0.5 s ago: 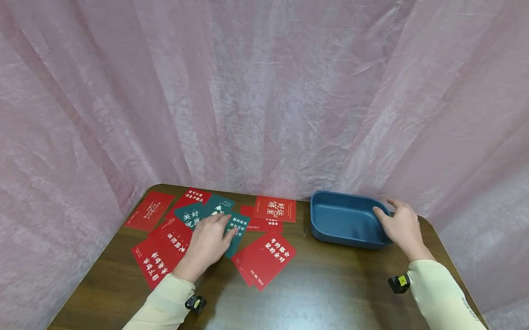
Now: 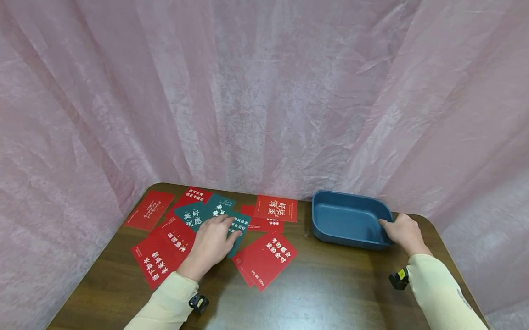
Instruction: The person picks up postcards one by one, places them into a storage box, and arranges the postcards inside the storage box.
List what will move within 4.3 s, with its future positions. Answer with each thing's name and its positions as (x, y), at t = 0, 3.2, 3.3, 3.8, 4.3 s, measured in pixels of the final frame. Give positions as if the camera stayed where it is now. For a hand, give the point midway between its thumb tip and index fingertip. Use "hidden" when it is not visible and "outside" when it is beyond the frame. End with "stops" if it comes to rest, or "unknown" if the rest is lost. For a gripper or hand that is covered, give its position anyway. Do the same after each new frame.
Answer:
blue plastic storage box: (352, 220) (345, 229) stops
green postcard with three lines of small text: (235, 231) (232, 230) (232, 230) (238, 221) (242, 215)
left hand: (235, 227) (238, 220) (239, 219) (241, 206) (240, 192)
right hand: (385, 218) (383, 234) stops

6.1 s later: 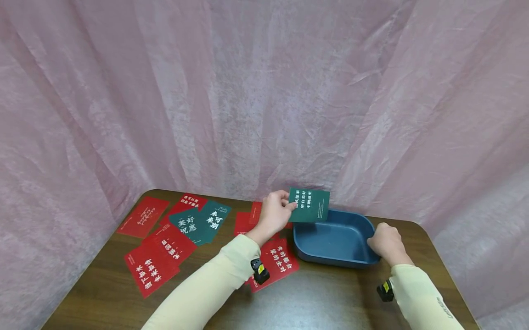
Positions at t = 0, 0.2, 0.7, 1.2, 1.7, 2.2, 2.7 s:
green postcard with three lines of small text: (309, 205) (316, 210) (328, 226) (330, 238) (334, 243) stops
left hand: (293, 201) (302, 208) (313, 222) (312, 232) (314, 235) (315, 238) (315, 231)

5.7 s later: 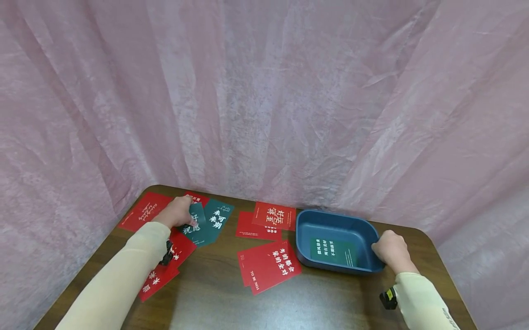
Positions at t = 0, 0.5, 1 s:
left hand: (194, 213) (196, 212) (201, 205)

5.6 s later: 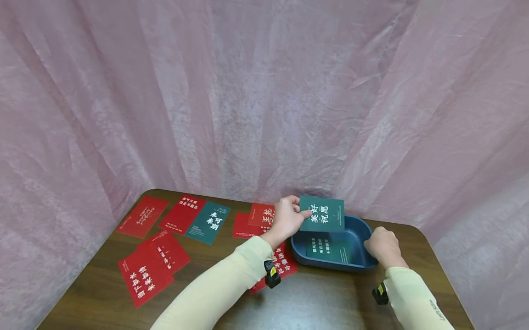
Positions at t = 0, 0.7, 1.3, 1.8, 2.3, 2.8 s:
green postcard with large characters 美好祝愿: (322, 214) (329, 230) (332, 237) (332, 243) stops
left hand: (304, 206) (315, 220) (317, 230) (314, 233) (316, 241) (315, 230)

